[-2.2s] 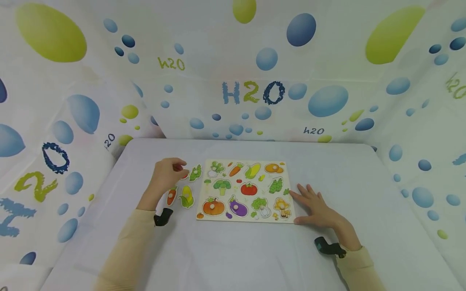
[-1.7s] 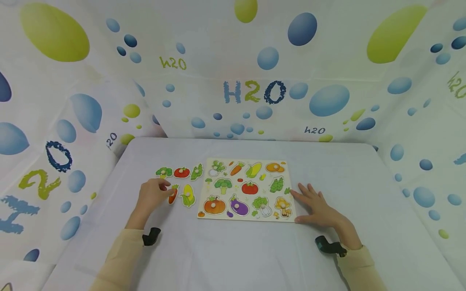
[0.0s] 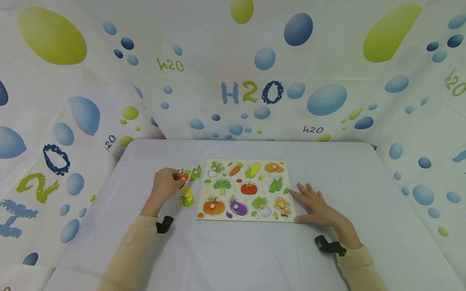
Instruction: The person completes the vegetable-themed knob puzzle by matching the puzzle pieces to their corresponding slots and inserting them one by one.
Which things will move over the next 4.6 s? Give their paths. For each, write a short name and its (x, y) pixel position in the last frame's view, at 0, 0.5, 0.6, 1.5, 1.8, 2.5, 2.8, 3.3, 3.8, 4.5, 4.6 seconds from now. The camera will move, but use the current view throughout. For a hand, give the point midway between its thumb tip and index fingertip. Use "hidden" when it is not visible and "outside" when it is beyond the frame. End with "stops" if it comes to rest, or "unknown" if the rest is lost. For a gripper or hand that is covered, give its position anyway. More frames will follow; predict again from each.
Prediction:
orange carrot puzzle piece: (183, 178) (216, 163) (219, 163) (237, 167) stops
left hand: (177, 180) (208, 166) (212, 165) (228, 167) (229, 169) (228, 169) (229, 168) (204, 167) (175, 186) (182, 196) (182, 196)

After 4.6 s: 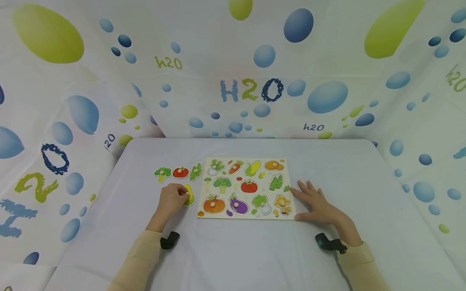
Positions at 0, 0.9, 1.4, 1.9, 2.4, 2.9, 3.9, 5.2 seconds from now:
yellow corn puzzle piece: (188, 195) (186, 190) (200, 176) (235, 164) (250, 164) (255, 166) stops
left hand: (182, 195) (181, 190) (194, 178) (225, 165) (240, 165) (246, 166) stops

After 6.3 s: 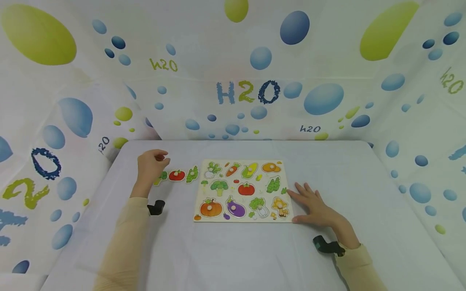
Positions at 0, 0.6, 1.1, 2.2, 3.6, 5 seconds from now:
green broccoli puzzle piece: (162, 176) (162, 176) (160, 176) (190, 170) (221, 185) (221, 185)
left hand: (162, 157) (152, 174) (152, 175) (183, 169) (214, 186) (213, 186)

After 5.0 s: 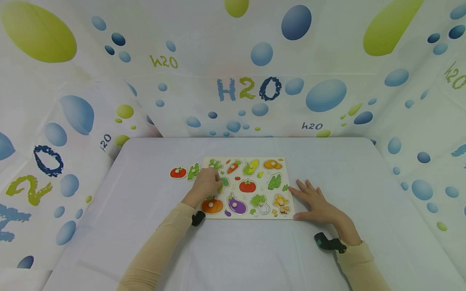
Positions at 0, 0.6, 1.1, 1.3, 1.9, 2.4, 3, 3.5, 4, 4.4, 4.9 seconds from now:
red tomato puzzle piece: (178, 172) (178, 172) (178, 172) (178, 172) (179, 172) (179, 172) (196, 166) (229, 171) (246, 183) (248, 185) (249, 186)
left hand: (214, 184) (213, 179) (178, 158) (173, 163) (172, 170) (171, 170) (189, 164) (222, 169) (238, 180) (241, 183) (241, 185)

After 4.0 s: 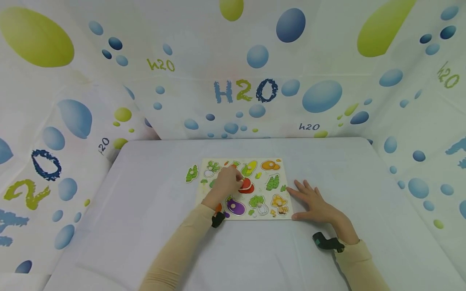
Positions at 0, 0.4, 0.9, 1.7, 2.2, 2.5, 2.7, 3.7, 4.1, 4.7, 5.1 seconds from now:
green pea pod puzzle piece: (192, 173) (192, 173) (192, 173) (192, 173) (192, 173) (192, 173) (192, 173) (193, 173) (193, 172) (210, 164) (247, 166)
left hand: (237, 181) (239, 184) (239, 186) (239, 185) (203, 161) (188, 163) (187, 166) (187, 171) (187, 171) (204, 163) (240, 166)

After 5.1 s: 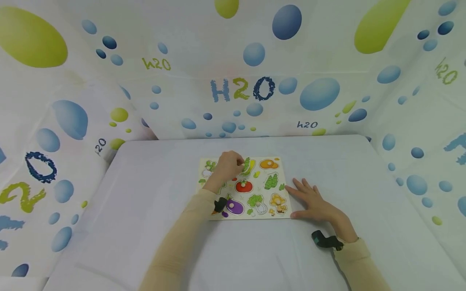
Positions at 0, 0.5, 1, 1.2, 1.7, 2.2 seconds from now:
green pea pod puzzle piece: (245, 166) (271, 174) (274, 179) stops
left hand: (238, 165) (262, 175) (266, 178) stops

